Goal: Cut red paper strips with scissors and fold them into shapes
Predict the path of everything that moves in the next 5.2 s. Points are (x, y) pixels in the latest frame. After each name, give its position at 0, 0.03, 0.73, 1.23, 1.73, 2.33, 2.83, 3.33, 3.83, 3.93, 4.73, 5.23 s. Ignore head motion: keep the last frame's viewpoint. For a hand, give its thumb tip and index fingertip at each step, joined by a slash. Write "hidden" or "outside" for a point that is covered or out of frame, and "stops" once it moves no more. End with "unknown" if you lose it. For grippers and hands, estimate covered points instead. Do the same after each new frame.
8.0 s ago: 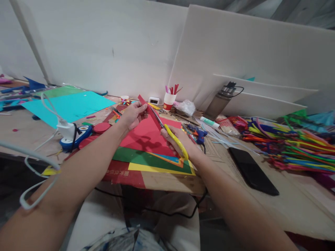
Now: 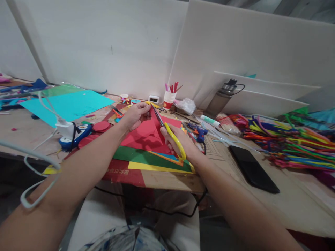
yellow and red handled scissors: (168, 130) (168, 130) (177, 126) (174, 135) stops
red paper strip: (154, 117) (154, 117) (150, 120) (141, 109) (145, 110) (152, 110) (160, 113) (165, 114) stops
left hand: (153, 104)/(149, 110) (153, 104)/(149, 110) (143, 103)/(143, 105) (133, 100)/(133, 101) (134, 100)/(134, 101) (130, 101)/(129, 103) (159, 114)/(160, 117) (159, 112)/(161, 114) (167, 118)/(167, 113) stops

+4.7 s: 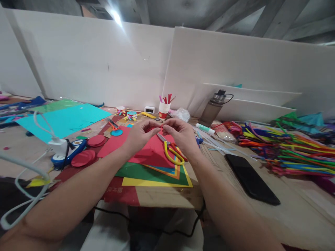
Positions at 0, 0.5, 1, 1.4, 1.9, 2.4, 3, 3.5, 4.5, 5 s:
left hand: (161, 129)/(161, 127) (160, 130)/(160, 127) (160, 129)/(158, 128) (159, 128)/(156, 126) (153, 132)/(153, 124) (159, 133)/(156, 135) (160, 130)/(160, 129) (160, 130)/(160, 129) (159, 128)/(157, 127) (160, 129)/(157, 130)
right hand: (163, 126)/(163, 125) (163, 127)/(164, 125) (162, 128)/(164, 127) (166, 125)/(167, 125) (167, 125)/(168, 125) (161, 130)/(161, 132) (161, 129)/(162, 129) (159, 131)/(157, 127) (162, 129)/(159, 127) (160, 129)/(160, 128)

